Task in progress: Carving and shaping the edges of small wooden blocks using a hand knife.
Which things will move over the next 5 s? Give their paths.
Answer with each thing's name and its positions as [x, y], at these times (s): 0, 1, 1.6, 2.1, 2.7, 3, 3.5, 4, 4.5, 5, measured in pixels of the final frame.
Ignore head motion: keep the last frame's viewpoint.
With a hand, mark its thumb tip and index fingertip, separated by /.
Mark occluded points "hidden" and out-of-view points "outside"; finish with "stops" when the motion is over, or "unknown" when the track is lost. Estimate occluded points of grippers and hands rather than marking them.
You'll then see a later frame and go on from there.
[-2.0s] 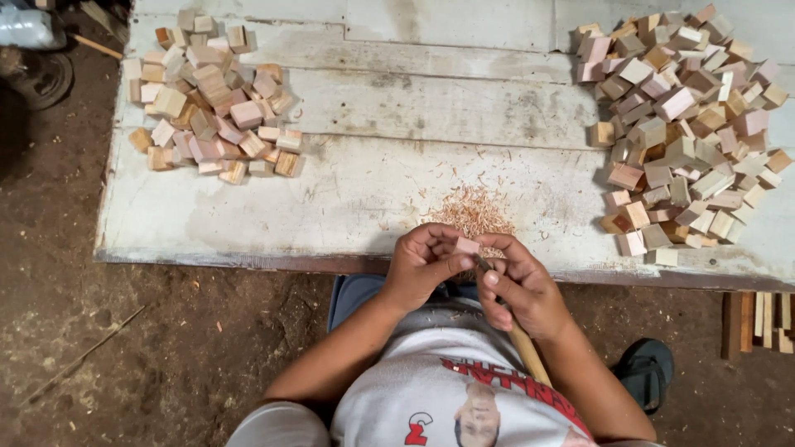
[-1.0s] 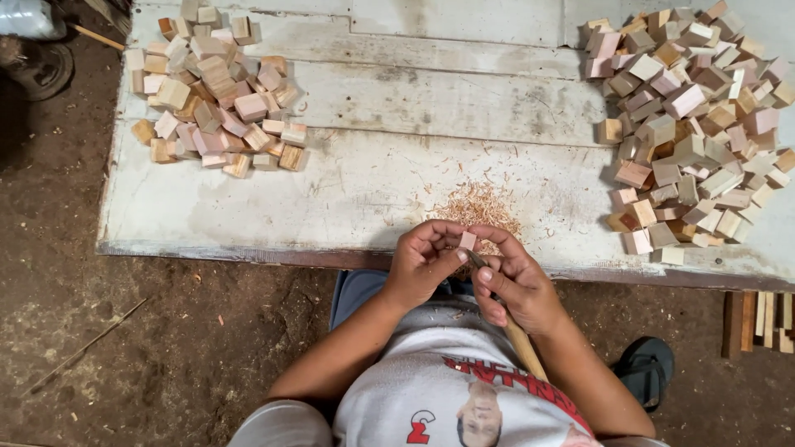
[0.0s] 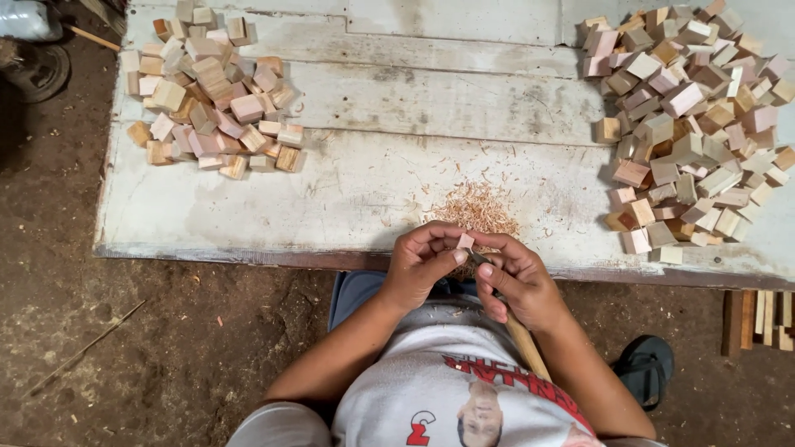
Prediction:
carving knife with long wooden handle: [517, 330] [514, 330] [521, 328] [515, 329] [517, 321] [475, 283] [341, 195] [523, 285] [627, 363] [584, 345]
small pink wooden block: [465, 242] [463, 243] [459, 240] [469, 236] [463, 249] [383, 214] [195, 119] hidden hidden hidden
left hand: [464, 256]/[462, 233] [464, 256]/[459, 234] [456, 240]/[459, 220] [467, 252]/[466, 224] [462, 263]/[463, 234] [402, 223]/[384, 198] [223, 124]/[202, 109] [301, 134]/[274, 118] [635, 190]/[646, 171] [536, 233]/[534, 207]
right hand: [484, 265]/[472, 239] [484, 268]/[471, 236] [496, 261]/[484, 233] [486, 263]/[474, 225] [488, 251]/[479, 228] [417, 202]/[407, 162] [234, 100]/[227, 75] [487, 192]/[478, 159] [656, 296]/[641, 265] [570, 273]/[563, 246]

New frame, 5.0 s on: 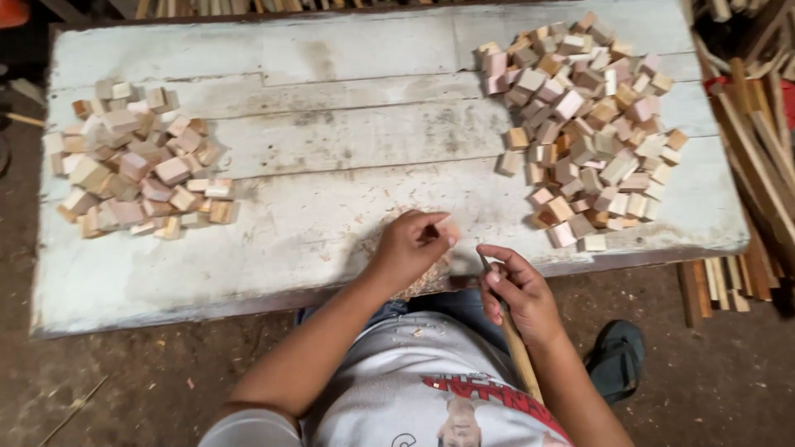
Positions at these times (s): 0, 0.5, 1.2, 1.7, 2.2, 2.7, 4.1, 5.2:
carving knife with long wooden handle: [514, 341] [457, 349] [469, 340] [455, 350] [464, 343] [451, 352] [459, 347] [449, 351]
small peach wooden block: [448, 230] [400, 267] [387, 273] [400, 271] [404, 274] [399, 275] [401, 282] [390, 275]
left hand: [453, 243]/[449, 219] [397, 282]/[395, 256] [392, 278]/[395, 262] [400, 283]/[399, 265] [398, 275]/[396, 259] [403, 294]/[396, 269] [405, 300]/[397, 275] [393, 286]/[388, 268]
right hand: [491, 276]/[481, 250] [417, 294]/[409, 256] [445, 285]/[423, 258] [421, 297]/[406, 265] [433, 282]/[421, 261] [411, 301]/[396, 262] [423, 292]/[405, 268] [411, 297]/[395, 266]

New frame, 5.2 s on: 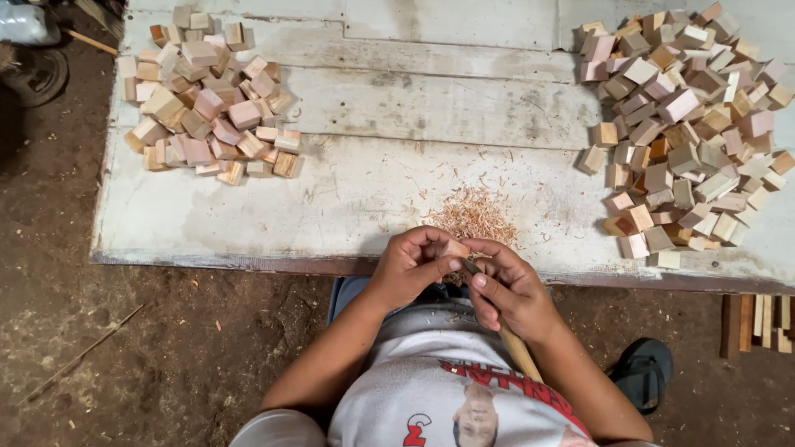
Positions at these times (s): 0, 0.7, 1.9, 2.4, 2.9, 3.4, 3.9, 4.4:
carving knife with long wooden handle: [511, 338] [520, 329] [508, 336] [512, 333] [529, 336] [516, 340] [516, 337] [528, 333]
small peach wooden block: [455, 251] [469, 269] [458, 246] [458, 260] [454, 255] [466, 254] [465, 260] [465, 264]
left hand: [457, 262]/[454, 243] [471, 286]/[472, 261] [462, 262]/[456, 240] [461, 265]/[458, 248] [458, 263]/[461, 239] [466, 270]/[461, 246] [464, 272]/[461, 247] [460, 274]/[457, 243]
right hand: [477, 276]/[465, 243] [496, 261]/[484, 239] [476, 277]/[470, 238] [481, 270]/[469, 244] [514, 283]/[495, 244] [487, 283]/[474, 247] [491, 278]/[478, 255] [503, 260]/[493, 236]

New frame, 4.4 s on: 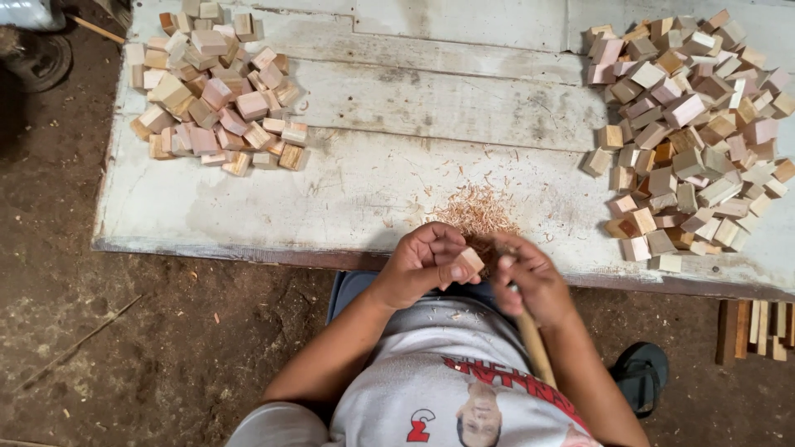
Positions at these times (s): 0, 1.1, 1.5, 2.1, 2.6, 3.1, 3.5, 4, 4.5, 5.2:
carving knife with long wooden handle: [529, 333] [517, 335] [521, 339] [518, 332] [517, 333] [525, 334] [517, 331] [468, 276] [365, 199] [565, 327]
small peach wooden block: [470, 262] [466, 255] [473, 250] [465, 243] [462, 253] [464, 269] [461, 275] [368, 200] [335, 178] [287, 146]
left hand: [464, 271]/[461, 241] [467, 275]/[461, 247] [472, 273]/[468, 244] [466, 255]/[466, 228] [465, 262]/[463, 242] [466, 280]/[469, 258] [461, 288]/[467, 265] [370, 205]/[358, 190] [260, 129]/[237, 122] [464, 145]/[461, 110]
right hand: [506, 260]/[497, 235] [487, 272]/[475, 245] [492, 277]/[477, 239] [489, 271]/[476, 230] [488, 269]/[474, 240] [502, 265]/[489, 236] [490, 257]/[478, 234] [415, 191]/[404, 158] [273, 110]/[271, 88] [568, 255]/[553, 235]

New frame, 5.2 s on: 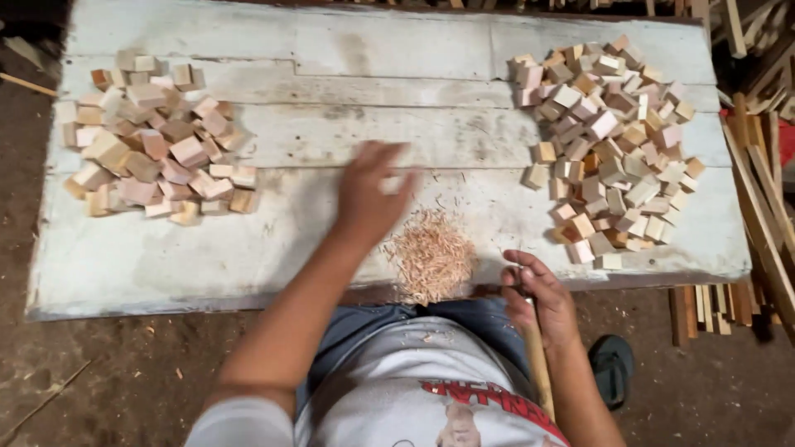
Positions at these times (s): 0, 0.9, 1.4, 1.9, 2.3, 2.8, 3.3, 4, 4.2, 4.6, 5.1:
carving knife with long wooden handle: [534, 341] [569, 345] [531, 340] [487, 338] [483, 349] [495, 341] [493, 341] [485, 353] [487, 353] [498, 353] [490, 352]
small pale beige wooden block: [535, 176] [533, 181] [429, 206] [415, 258] [426, 266] [431, 271] [428, 273] [423, 273] [424, 274] [432, 284] [430, 281]
left hand: [414, 178]/[407, 147] [532, 192]/[538, 167] [442, 219]/[432, 184] [424, 267]/[416, 232] [426, 281]/[425, 253] [434, 284]/[429, 258] [432, 284]/[426, 263] [430, 281]/[422, 264] [428, 281]/[424, 267] [441, 296]/[431, 275] [434, 294]/[427, 273]
right hand: [526, 271]/[510, 253] [566, 267]/[550, 250] [513, 264]/[499, 246] [455, 279]/[441, 254] [442, 289]/[433, 253] [464, 273]/[451, 250] [459, 272]/[444, 253] [447, 298]/[429, 264] [449, 296]/[433, 270] [467, 294]/[447, 266] [455, 297]/[440, 274]

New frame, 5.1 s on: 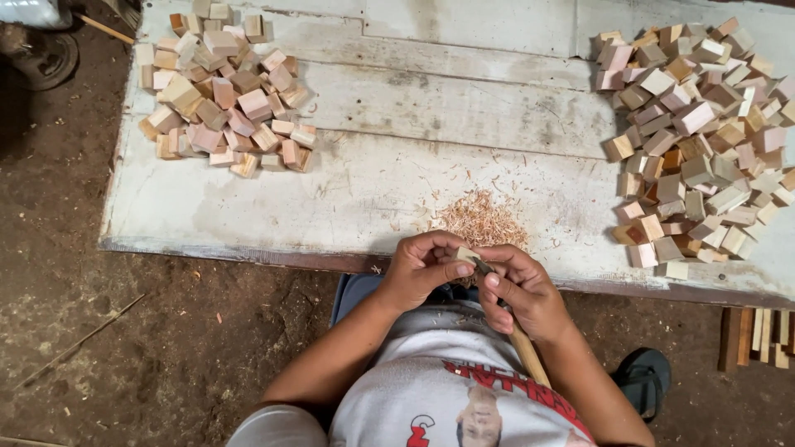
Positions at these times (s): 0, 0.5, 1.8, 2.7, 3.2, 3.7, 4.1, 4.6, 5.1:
left hand: [468, 270]/[464, 248] [465, 253]/[458, 232] [466, 264]/[472, 237] [465, 280]/[466, 256] [468, 254]/[462, 216] [475, 247]/[467, 237] [465, 243]/[460, 247] [465, 256]/[461, 234] [468, 267]/[459, 249]
right hand: [490, 276]/[478, 251] [500, 268]/[487, 238] [497, 258]/[488, 235] [490, 266]/[479, 243] [497, 259]/[485, 232] [497, 263]/[486, 235] [490, 273]/[480, 239] [505, 262]/[495, 231] [497, 269]/[484, 240]

